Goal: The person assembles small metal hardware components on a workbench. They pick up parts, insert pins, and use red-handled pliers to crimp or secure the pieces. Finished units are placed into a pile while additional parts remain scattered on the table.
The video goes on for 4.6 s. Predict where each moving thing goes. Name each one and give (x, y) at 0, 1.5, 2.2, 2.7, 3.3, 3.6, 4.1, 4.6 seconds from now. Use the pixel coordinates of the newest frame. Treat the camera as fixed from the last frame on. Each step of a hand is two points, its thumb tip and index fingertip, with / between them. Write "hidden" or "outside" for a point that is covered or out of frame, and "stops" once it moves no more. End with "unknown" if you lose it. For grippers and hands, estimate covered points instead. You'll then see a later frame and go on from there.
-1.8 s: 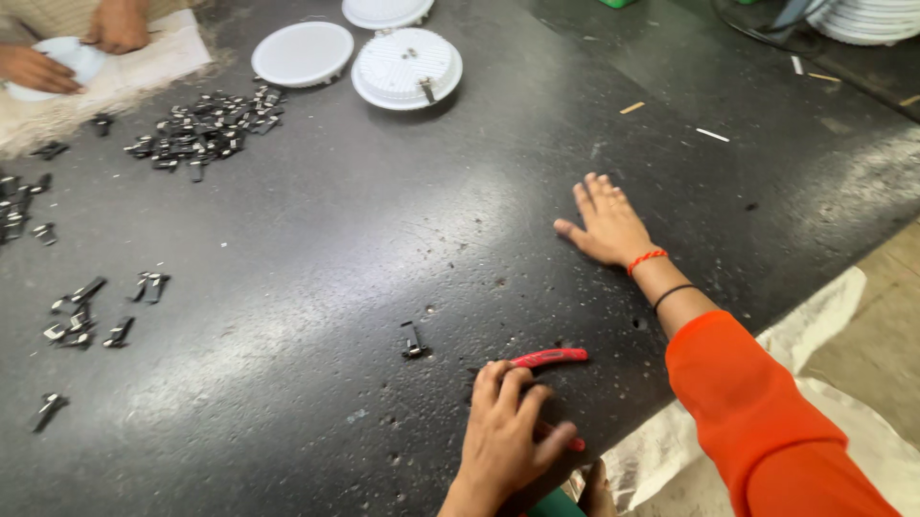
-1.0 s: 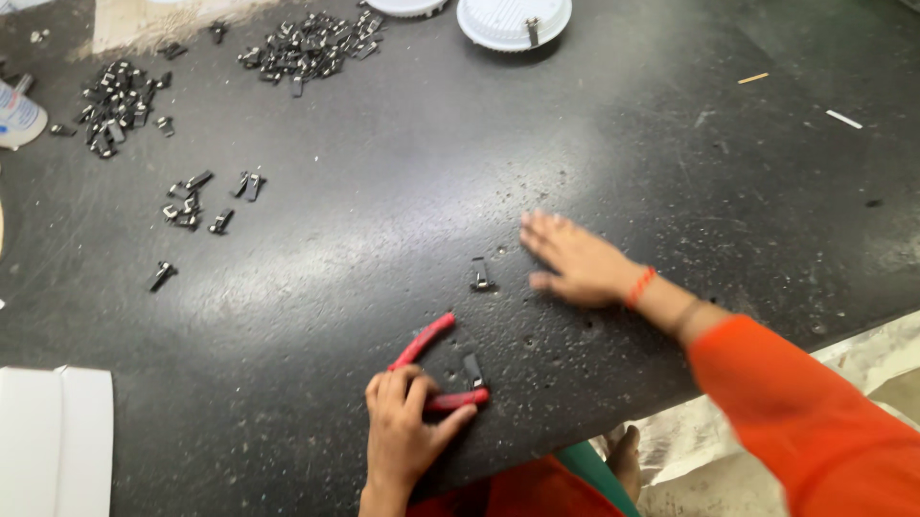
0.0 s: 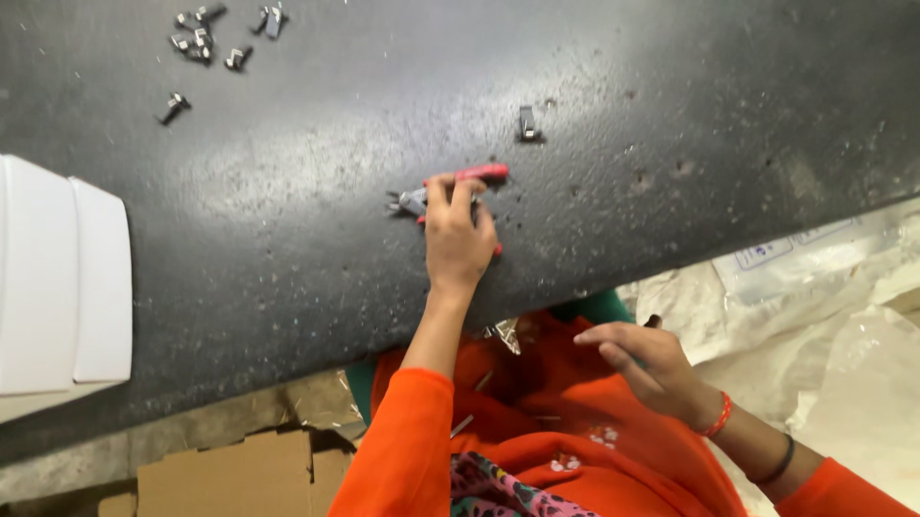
black spring clip: hidden hidden hidden hidden hidden hidden (502, 175) (538, 156)
left hand: (480, 205)/(481, 187) (474, 213)/(476, 196) (474, 213)/(475, 198) (487, 221)/(486, 203) (517, 218)/(521, 215) (515, 215)/(520, 208) (534, 219)/(521, 200) (524, 223)/(518, 208)
right hand: (598, 352)/(581, 333) (587, 302)/(587, 294) (541, 344)/(534, 335) (569, 295)/(565, 287) (401, 270)/(397, 266) (406, 278)/(401, 276) (616, 194)/(602, 187) (546, 214)/(541, 215)

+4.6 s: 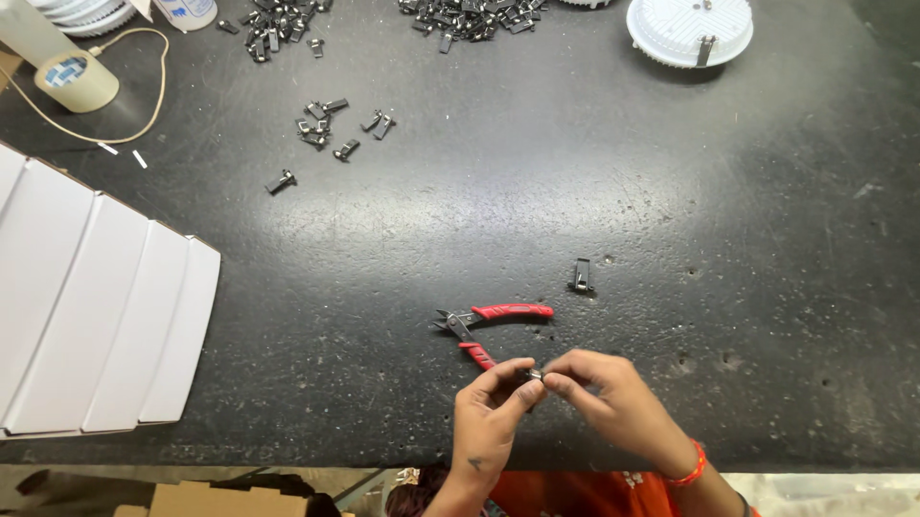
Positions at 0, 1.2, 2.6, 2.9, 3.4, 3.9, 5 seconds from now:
red-handled pliers: (484, 326) (484, 326) (601, 419) (633, 430) (642, 446) (671, 376) (671, 376)
black spring clip: (529, 376) (527, 385) (546, 388) (578, 399) (590, 401) (589, 394) (537, 405)
left hand: (531, 385)/(530, 364) (522, 380)/(527, 379) (555, 397)/(561, 389) (598, 403)/(604, 399) (623, 407)/(623, 399) (596, 397)/(606, 397) (530, 399)/(534, 378)
right hand: (554, 383)/(551, 379) (533, 396)/(534, 417) (627, 479)/(610, 386) (660, 473)/(636, 398) (648, 462)/(639, 408) (642, 402)/(650, 365) (571, 408)/(565, 396)

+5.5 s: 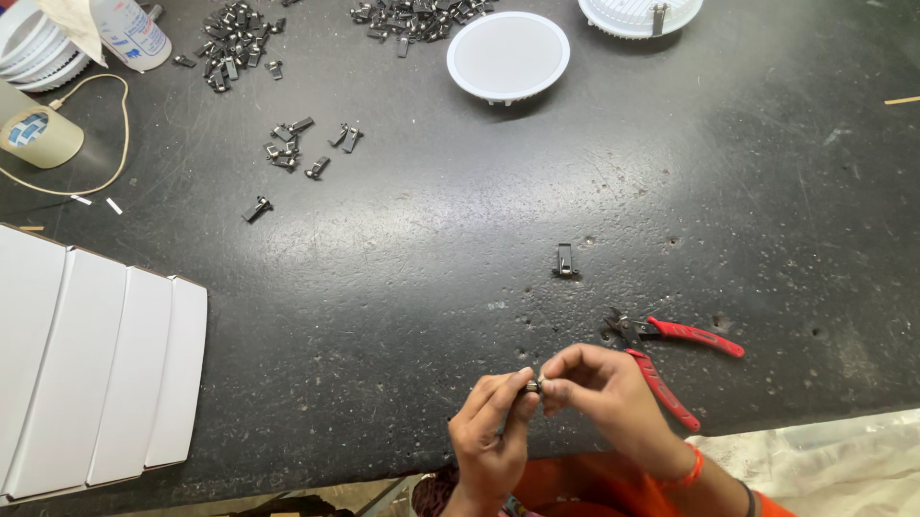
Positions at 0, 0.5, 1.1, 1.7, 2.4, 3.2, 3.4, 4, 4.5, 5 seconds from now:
red-handled pliers: (660, 349) (660, 349) (660, 349) (660, 349) (660, 349) (649, 413) (613, 420) (626, 433) (678, 330) (678, 330)
black spring clip: (532, 388) (327, 175) (316, 135) stops
black spring clip: (565, 261) (565, 261) (494, 320) (512, 333) (527, 397) (527, 413) (557, 412) (570, 412) (564, 408) (517, 417)
left hand: (532, 395)/(528, 373) (470, 222)/(480, 207) (509, 328)/(505, 308) (500, 322)/(502, 311) (543, 384)/(553, 376) (559, 401)/(560, 385) (577, 409)/(578, 399) (590, 405)/(590, 393) (566, 391)/(577, 391) (511, 378)/(521, 356)
right hand: (551, 384)/(546, 376) (531, 392)/(529, 375) (546, 365)/(544, 340) (537, 351)/(531, 334) (607, 383)/(596, 399) (650, 428)/(620, 367) (629, 453)/(604, 387) (630, 445)/(610, 401) (626, 373)/(629, 332) (565, 405)/(563, 395)

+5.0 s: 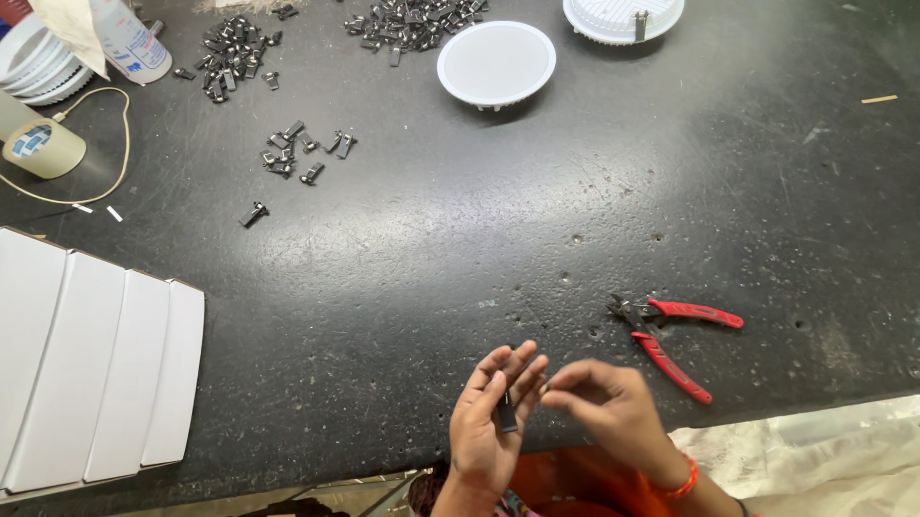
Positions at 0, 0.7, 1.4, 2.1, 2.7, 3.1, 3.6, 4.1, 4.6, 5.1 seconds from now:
black spring clip: (506, 411) (517, 394) (383, 282) (267, 106) hidden hidden hidden hidden hidden hidden
small bunch of black clips: (300, 152) (300, 152) (300, 152) (270, 145) (288, 114) (282, 125) (313, 149) hidden hidden hidden
handful of black clips: (414, 20) (414, 20) (414, 20) (414, 20) (414, 20) (414, 20) (414, 20) (453, 21) (451, 15) outside
left hand: (499, 373)/(509, 352) (507, 388)/(508, 371) (380, 289)/(375, 284) (260, 141)/(234, 148) (301, 107)/(284, 109) (290, 107)/(274, 113) (292, 139)/(300, 132) (290, 129)/(274, 122) (299, 116)/(273, 100) (358, 238)/(343, 218)
right hand: (553, 399)/(551, 389) (545, 390)/(536, 378) (521, 339)/(523, 314) (421, 253)/(421, 210) (309, 156)/(288, 119) (289, 145)/(276, 116) (321, 117)/(312, 127) (354, 19)/outside (382, 39)/(395, 14) (414, 8)/outside

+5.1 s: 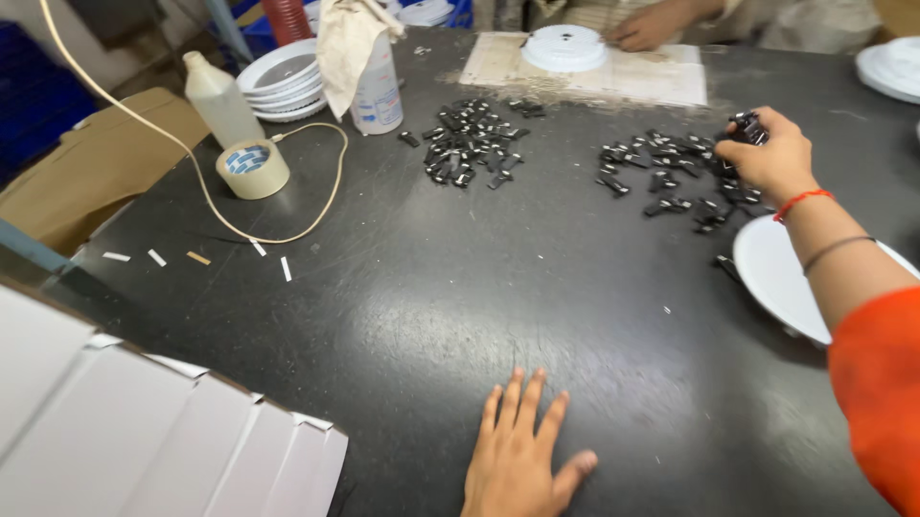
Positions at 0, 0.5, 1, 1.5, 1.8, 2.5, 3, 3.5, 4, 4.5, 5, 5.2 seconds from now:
handful of black clips: (745, 135) outside outside stops
black spring clip: hidden (651, 311) (651, 311) (651, 311) (651, 311) outside outside hidden hidden hidden hidden outside
left hand: (589, 457)/(556, 396) (588, 409)/(562, 358) outside/(545, 504) outside outside outside/(697, 513) outside outside outside outside outside outside
right hand: (720, 150)/(735, 133) outside outside outside outside outside outside outside outside outside outside outside

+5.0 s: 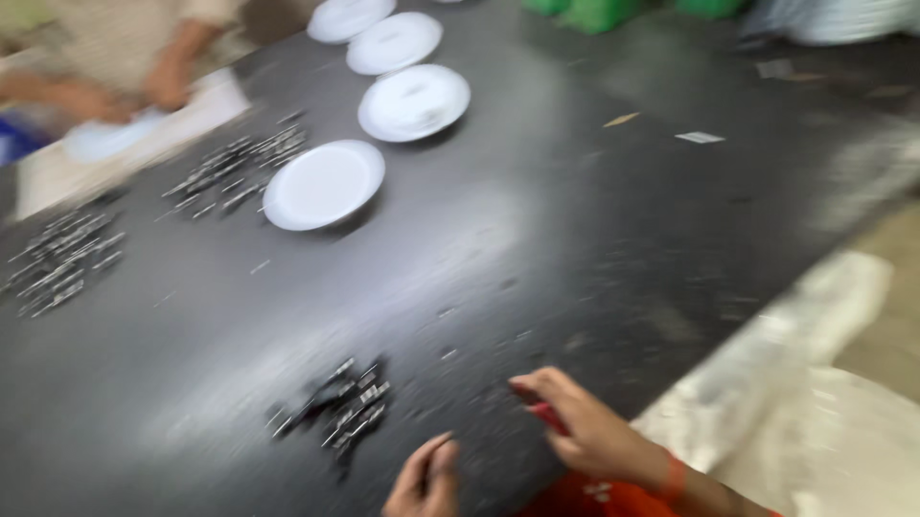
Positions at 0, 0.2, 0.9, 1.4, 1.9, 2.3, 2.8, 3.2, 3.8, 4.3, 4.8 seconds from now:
red-handled pliers: (543, 409) (508, 442) (506, 452) (515, 378) stops
black spring clip: hidden (426, 468) (439, 462) (454, 469) (426, 483) (426, 484) (429, 487) hidden hidden hidden hidden
black spring clip: (345, 460) (345, 460) (345, 460) (345, 460) (345, 460) (345, 460) (345, 460) (345, 460) (406, 475) (432, 476) (401, 483)
left hand: (447, 445)/(445, 436) (442, 445)/(446, 436) (451, 447)/(453, 440) (449, 465)/(463, 460) (391, 462)/(415, 435) (416, 484)/(413, 462) (423, 498)/(408, 485) (289, 457)/(273, 476) (418, 478)/(428, 481) (433, 474)/(440, 479) (414, 461)/(426, 450)
right hand: (551, 425)/(512, 385) (508, 461)/(468, 413) (499, 468)/(477, 425) (462, 479)/(454, 463) (443, 501)/(439, 492) (452, 469)/(440, 462) (441, 469)/(435, 469) (451, 436)/(441, 427) (430, 469)/(432, 470) (452, 481)/(457, 484) (487, 438)/(476, 453)

